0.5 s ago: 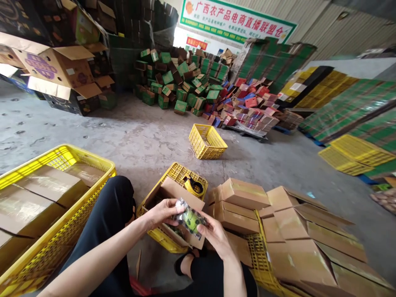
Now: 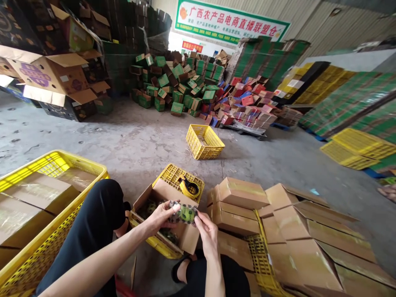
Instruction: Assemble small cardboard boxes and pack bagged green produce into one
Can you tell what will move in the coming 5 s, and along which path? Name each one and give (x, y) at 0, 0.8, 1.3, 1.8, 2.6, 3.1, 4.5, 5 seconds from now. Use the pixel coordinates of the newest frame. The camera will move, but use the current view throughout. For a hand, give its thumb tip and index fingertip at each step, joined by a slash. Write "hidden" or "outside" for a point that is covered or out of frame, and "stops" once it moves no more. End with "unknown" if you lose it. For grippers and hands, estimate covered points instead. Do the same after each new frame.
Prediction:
bagged green produce: (184, 214) (182, 217) (178, 212) (177, 216) (175, 215) (179, 212) (183, 215) (179, 220)
left hand: (180, 204)/(181, 204) (172, 196)/(177, 205) (174, 206)/(171, 196) (175, 216)/(177, 211) (176, 213)/(178, 209) (172, 201)/(173, 199) (172, 231)/(174, 233) (180, 231)/(181, 228)
right hand: (196, 217)/(194, 210) (194, 216)/(193, 216) (198, 213)/(194, 204) (189, 217)/(191, 215) (186, 217)/(185, 208) (181, 217)/(184, 205) (184, 222)/(184, 212) (183, 222)/(179, 218)

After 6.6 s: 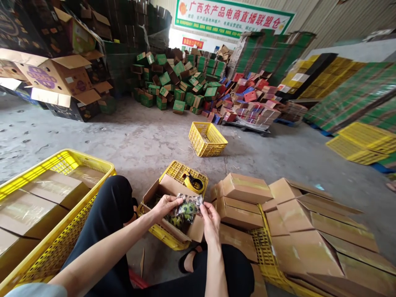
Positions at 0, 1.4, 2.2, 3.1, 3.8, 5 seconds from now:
left hand: (184, 199)/(182, 207) (183, 201)/(180, 187) (182, 196)/(182, 195) (181, 196)/(183, 195) (183, 205)/(183, 192) (185, 214)/(182, 214)
right hand: (201, 205)/(200, 204) (195, 206)/(195, 201) (197, 206)/(198, 207) (199, 209)/(202, 210) (193, 208)/(201, 193) (201, 203)/(198, 206)

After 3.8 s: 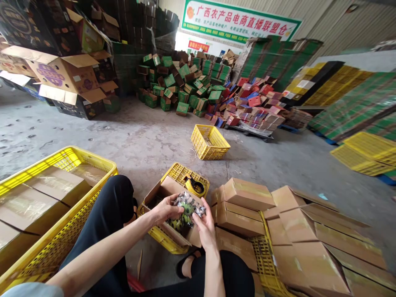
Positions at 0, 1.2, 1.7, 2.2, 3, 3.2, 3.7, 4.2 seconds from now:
bagged green produce: (189, 206) (194, 212) (194, 215) (193, 218) hidden hidden hidden hidden
bagged green produce: hidden hidden hidden (176, 210) (192, 206) stops
left hand: (185, 209)/(184, 196) (185, 218)/(183, 218) (190, 223)/(184, 224) (181, 202)/(176, 207) (180, 192)/(182, 198) (181, 191)/(183, 194) (181, 191)/(184, 198) (179, 188)/(183, 192)
right hand: (195, 212)/(203, 197) (203, 208)/(198, 210) (203, 210)/(199, 212) (200, 213)/(198, 210) (194, 214)/(195, 204) (194, 214)/(197, 204) (195, 213)/(198, 204) (200, 209)/(197, 201)

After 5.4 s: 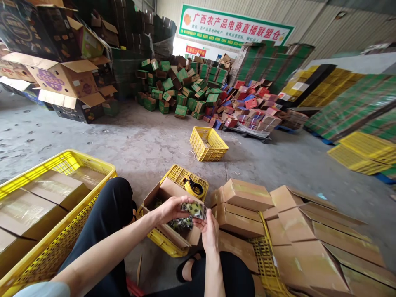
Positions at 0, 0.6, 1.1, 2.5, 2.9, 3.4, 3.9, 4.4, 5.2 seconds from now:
left hand: (189, 197)/(193, 201) (183, 192)/(191, 202) (190, 201)/(193, 204) (189, 202)/(186, 207) (191, 208)/(192, 203) (187, 201)/(184, 197) (188, 196)/(189, 197) (193, 206)/(195, 201) (190, 207)/(190, 201)
right hand: (208, 209)/(200, 206) (203, 211)/(202, 208) (205, 209)/(204, 215) (195, 213)/(197, 202) (201, 210)/(197, 210) (193, 218)/(202, 198) (198, 212)/(198, 201) (197, 212)/(196, 202) (202, 210)/(201, 205)

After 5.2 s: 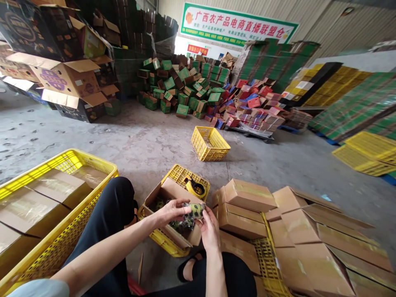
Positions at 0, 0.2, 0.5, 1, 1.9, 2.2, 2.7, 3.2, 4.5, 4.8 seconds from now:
bagged green produce: (194, 210) (193, 209) (192, 209) (190, 209) (188, 207) (189, 209) (190, 211) (190, 208) (185, 204) (185, 208)
left hand: (191, 207)/(191, 201) (191, 209)/(191, 205) (190, 208)/(190, 203) (187, 198)/(189, 201) (183, 195)/(185, 197) (186, 196)/(188, 200) (188, 197)/(187, 198) (186, 206)/(185, 189) (188, 207)/(183, 186) (187, 219)/(188, 188)
right hand: (203, 210)/(202, 205) (202, 211)/(202, 205) (203, 211)/(203, 209) (201, 211)/(202, 209) (202, 210)/(202, 211) (194, 215)/(196, 202) (191, 214)/(196, 200) (198, 209)/(203, 198) (198, 210)/(195, 204) (191, 214)/(192, 202)

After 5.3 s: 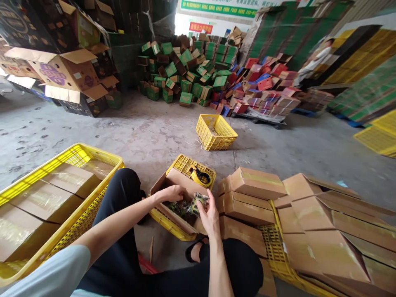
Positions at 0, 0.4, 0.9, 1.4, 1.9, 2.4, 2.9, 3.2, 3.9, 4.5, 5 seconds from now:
bagged green produce: (200, 202) (192, 214) (192, 218) stops
bagged green produce: hidden hidden (189, 193) (193, 198) (194, 196) (197, 192) (198, 192) (193, 193) (192, 195) stops
right hand: (199, 200)/(205, 190) (194, 208)/(192, 205) (195, 199)/(196, 189) (200, 200)/(197, 192) (205, 198)/(200, 196) (210, 198)/(205, 196) (209, 198)/(207, 194) (196, 204)/(194, 197) (204, 199)/(202, 195) (204, 200)/(204, 195) (209, 200)/(211, 200)

